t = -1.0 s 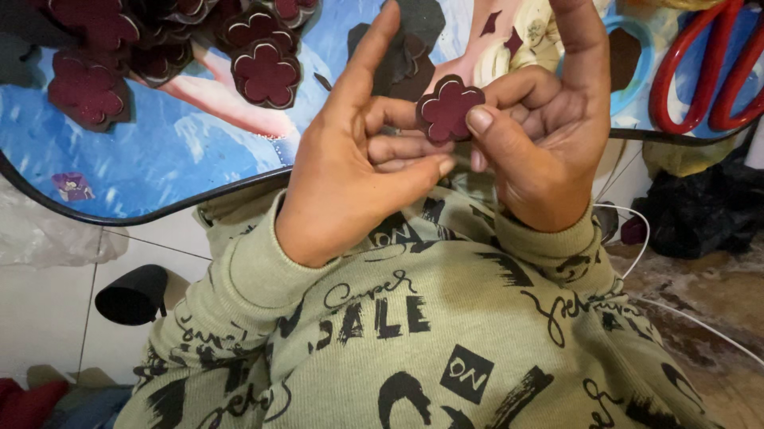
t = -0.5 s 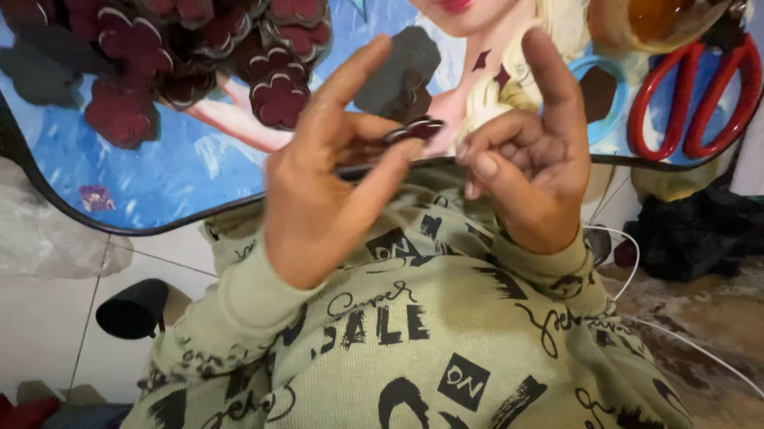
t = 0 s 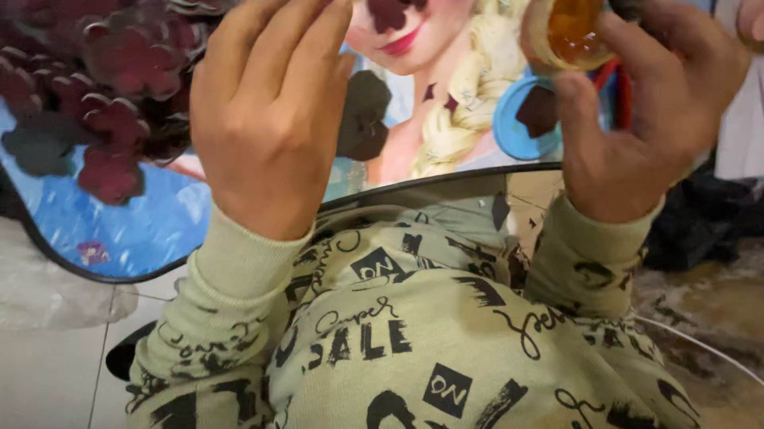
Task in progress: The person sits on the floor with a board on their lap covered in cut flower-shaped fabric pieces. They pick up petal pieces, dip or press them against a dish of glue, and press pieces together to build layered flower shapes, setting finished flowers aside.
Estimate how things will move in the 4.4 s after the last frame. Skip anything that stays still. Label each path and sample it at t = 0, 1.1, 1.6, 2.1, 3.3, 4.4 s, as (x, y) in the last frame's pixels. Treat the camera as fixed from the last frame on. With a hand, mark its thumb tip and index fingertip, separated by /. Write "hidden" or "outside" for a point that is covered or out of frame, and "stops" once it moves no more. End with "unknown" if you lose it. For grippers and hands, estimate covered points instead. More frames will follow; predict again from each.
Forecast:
small maroon flower cutout with white back: hidden (321, 30) (389, 135) (414, 155) (424, 185) (394, 165)
left hand: (319, 75)/(326, 6) (301, 43)/(297, 20) (374, 148)/(348, 89) (396, 166)/(365, 85) (395, 186)/(352, 85) (337, 133)/(327, 114)
right hand: (569, 98)/(605, 42) (511, 118)/(558, 71) (490, 199)/(487, 168) (454, 181)/(425, 152) (443, 168)/(463, 149) (415, 157)/(424, 81)

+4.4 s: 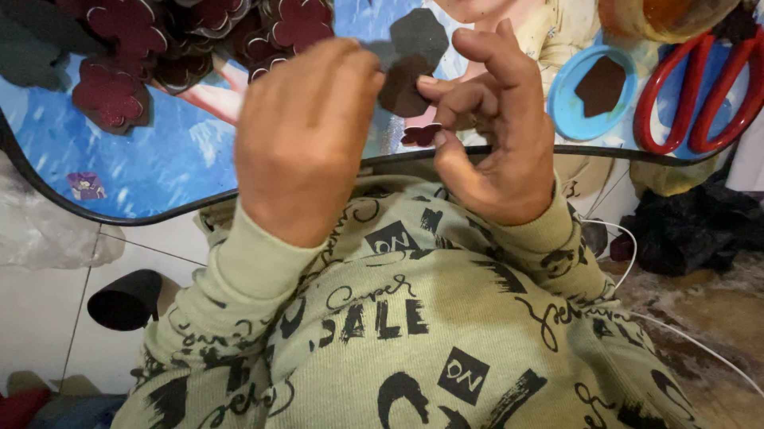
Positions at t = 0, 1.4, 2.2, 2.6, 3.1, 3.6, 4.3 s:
small maroon flower cutout with white back: (421, 135) (448, 170) (431, 159) (429, 159) (431, 142) (432, 142) (424, 142)
dark brown fabric backing piece: (406, 86) (435, 150) (428, 153) (428, 153) (429, 139) (431, 139) (424, 139)
left hand: (370, 89)/(362, 65) (426, 142)/(451, 91) (406, 117)/(406, 35) (406, 118)/(399, 33) (428, 154)/(384, 34) (422, 139)/(370, 20) (430, 139)/(354, 15)
right hand: (443, 129)/(473, 42) (474, 167)/(510, 44) (451, 159)/(490, 40) (449, 154)/(490, 33) (455, 155)/(499, 46) (462, 154)/(521, 37) (463, 144)/(514, 38)

